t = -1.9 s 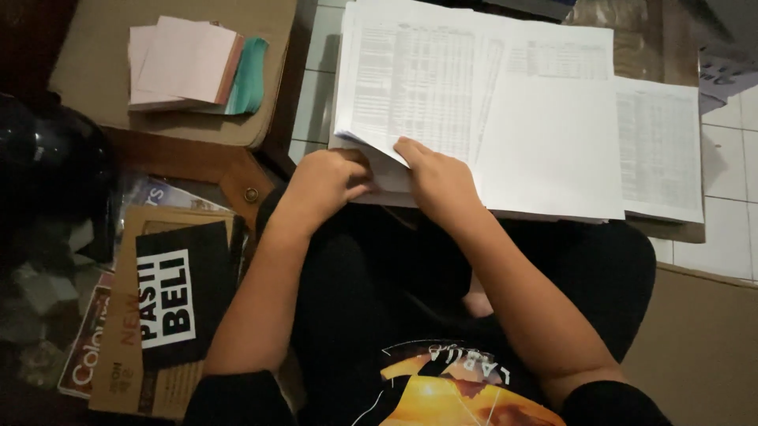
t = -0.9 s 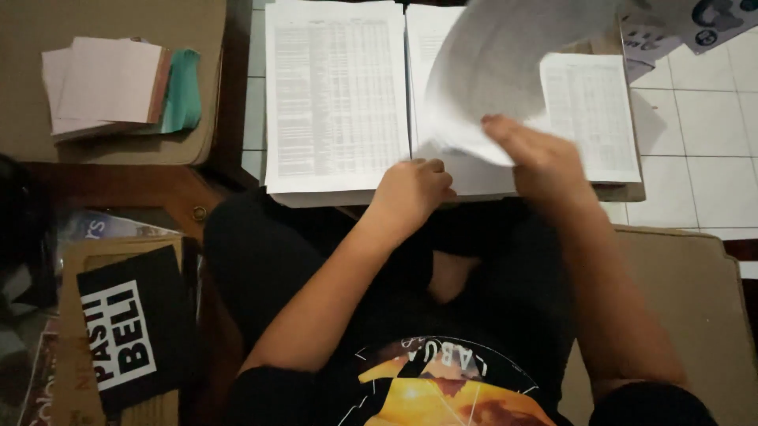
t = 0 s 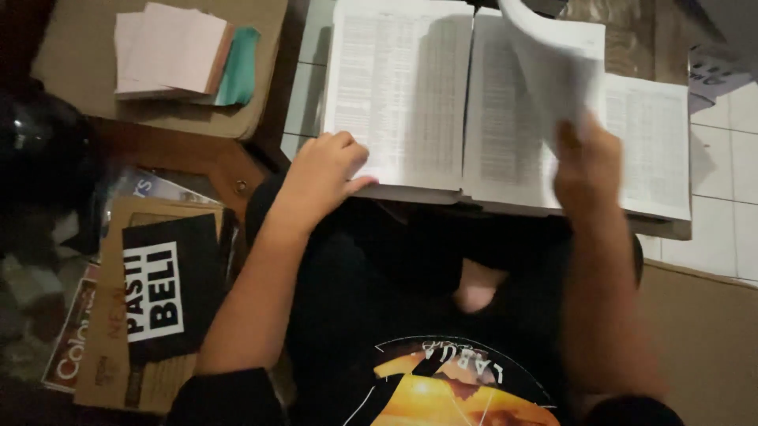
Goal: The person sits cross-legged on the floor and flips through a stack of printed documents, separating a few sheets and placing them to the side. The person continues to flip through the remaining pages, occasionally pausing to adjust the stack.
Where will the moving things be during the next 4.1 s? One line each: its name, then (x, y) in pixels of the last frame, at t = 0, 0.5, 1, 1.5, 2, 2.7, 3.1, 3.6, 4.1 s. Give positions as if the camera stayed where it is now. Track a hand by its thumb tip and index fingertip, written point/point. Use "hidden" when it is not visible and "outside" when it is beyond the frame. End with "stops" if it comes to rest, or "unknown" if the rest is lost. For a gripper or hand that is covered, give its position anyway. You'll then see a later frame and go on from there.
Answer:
bundle of printed sheets: (554, 65) (395, 86) (405, 70) (630, 93) (544, 106) (540, 94) (498, 38) (402, 83) (409, 74)
left hand: (368, 182)/(361, 162) (349, 185)/(348, 180) (363, 138)/(373, 127) (514, 213)/(509, 188) (509, 208)/(494, 194) (453, 150)/(452, 125) (369, 180)/(359, 165) (345, 180)/(338, 174) (352, 124)/(360, 115)
right hand: (566, 131)/(562, 118) (397, 162)/(381, 147) (405, 153)/(394, 136) (663, 138)/(662, 104) (571, 187)/(541, 167) (557, 193)/(543, 162) (538, 112)/(520, 109) (410, 158)/(400, 157) (424, 145)/(417, 143)

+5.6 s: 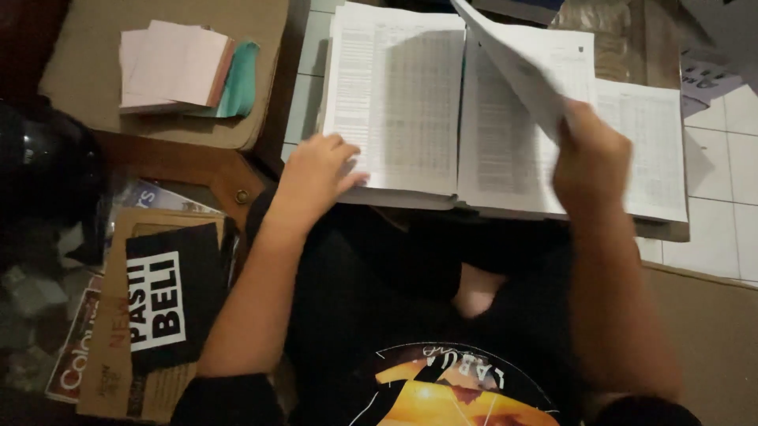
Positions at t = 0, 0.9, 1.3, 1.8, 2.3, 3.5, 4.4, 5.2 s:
bundle of printed sheets: (521, 69) (390, 102) (513, 69) (537, 110) (533, 104) (474, 68) (529, 117) (525, 105)
left hand: (361, 174)/(357, 155) (326, 169)/(324, 174) (466, 184)/(469, 170) (481, 199)/(477, 203) (471, 189)/(461, 190) (452, 187)/(454, 168) (470, 196)/(465, 206) (370, 180)/(365, 146)
right hand: (566, 120)/(553, 112) (368, 188)/(378, 162) (572, 90)/(580, 85) (552, 193)/(531, 166) (543, 190)/(526, 167) (523, 104)/(526, 119) (551, 201)/(527, 184) (570, 179)/(580, 199)

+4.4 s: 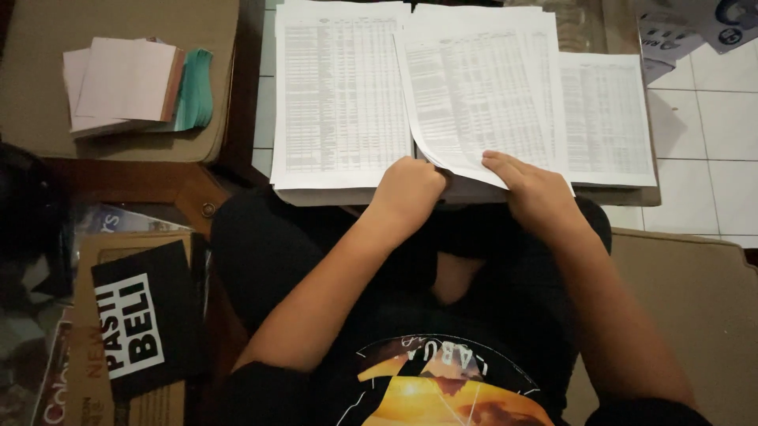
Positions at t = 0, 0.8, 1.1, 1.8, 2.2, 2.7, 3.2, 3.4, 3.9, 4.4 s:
bundle of printed sheets: (480, 97) (477, 85) (377, 53) (335, 93) (373, 65) (518, 58) (490, 93) (487, 94) (484, 91) (436, 40)
left hand: (431, 183)/(427, 194) (328, 177)/(319, 143) (328, 187)/(320, 176) (295, 176)/(294, 187) (313, 134)/(307, 112) (460, 200)/(446, 181) (435, 187)/(432, 188) (436, 177)/(438, 183) (457, 160)/(451, 172) (314, 191)/(300, 176)
right hand: (510, 180)/(486, 165) (528, 156)/(541, 175) (425, 103)/(409, 90) (361, 173)/(343, 153) (414, 120)/(409, 98) (532, 135)/(508, 123) (512, 178)/(491, 164) (508, 175)/(488, 162) (494, 180)/(485, 165) (473, 93)/(465, 96)

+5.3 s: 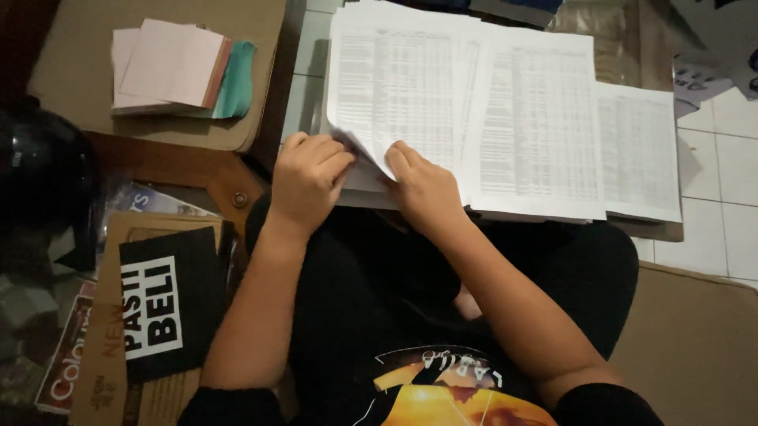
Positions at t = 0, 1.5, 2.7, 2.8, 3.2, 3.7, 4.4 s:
bundle of printed sheets: (403, 95) (538, 104) (478, 53) (488, 73) (492, 125) (516, 129) (515, 128)
left hand: (348, 160)/(351, 162) (445, 173)/(441, 158) (364, 56)/(257, 21) (365, 55)/(332, 58) (389, 122)/(384, 89) (419, 106)/(388, 70) (407, 108)/(389, 73)
right hand: (387, 177)/(390, 161) (571, 182)/(568, 174) (558, 103)/(544, 89) (589, 99)/(589, 83) (564, 147)/(594, 103) (609, 147)/(614, 120) (618, 146)/(620, 132)

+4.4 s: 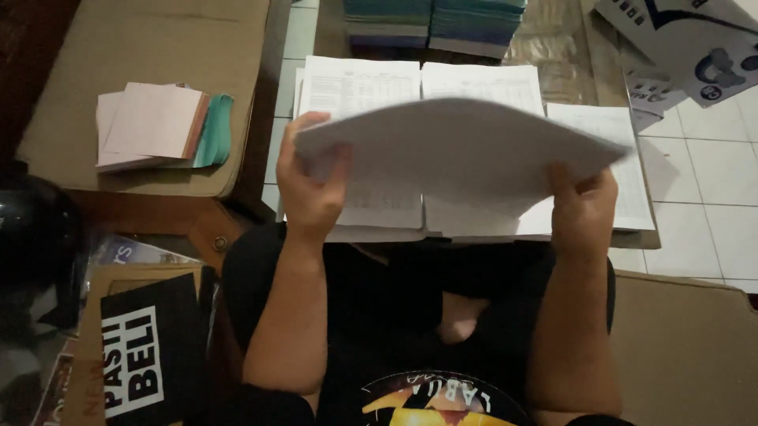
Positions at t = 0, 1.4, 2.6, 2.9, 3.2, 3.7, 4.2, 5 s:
bundle of printed sheets: (456, 154) (471, 93) (449, 160) (470, 129) (460, 157) (457, 160) (461, 161) (451, 163)
left hand: (351, 144)/(330, 115) (363, 157)/(362, 131) (343, 143)/(322, 114) (349, 167)/(341, 144) (345, 157)/(333, 130) (346, 155)/(338, 122) (347, 155)/(339, 120) (344, 153)/(337, 115)
right hand: (557, 161)/(558, 148) (520, 173)/(529, 153) (545, 165)/(575, 132) (555, 170)/(599, 139) (582, 177)/(681, 158) (587, 161)/(599, 123) (584, 159)/(630, 122) (587, 165)/(597, 133)

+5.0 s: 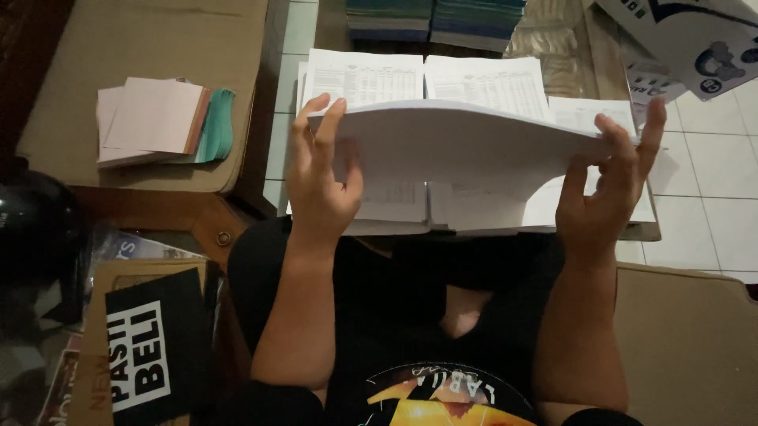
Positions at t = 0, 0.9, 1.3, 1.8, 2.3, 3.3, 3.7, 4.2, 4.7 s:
bundle of printed sheets: (456, 154) (459, 139) (371, 174) (428, 110) (407, 110) (404, 97) (387, 121) (385, 110) (710, 233)
left hand: (349, 145)/(343, 106) (335, 145)/(320, 120) (321, 157)/(318, 116) (373, 145)/(388, 127) (326, 98)/(318, 70) (328, 166)/(327, 143) (324, 149)/(314, 129) (325, 180)/(314, 160) (608, 254)/(606, 232)
right hand: (590, 155)/(601, 123) (548, 157)/(550, 139) (427, 293)/(417, 243) (496, 139)/(496, 103) (458, 123)/(451, 127) (448, 140)/(451, 122) (439, 145)/(441, 124) (444, 176)/(435, 156) (725, 286)/(736, 270)

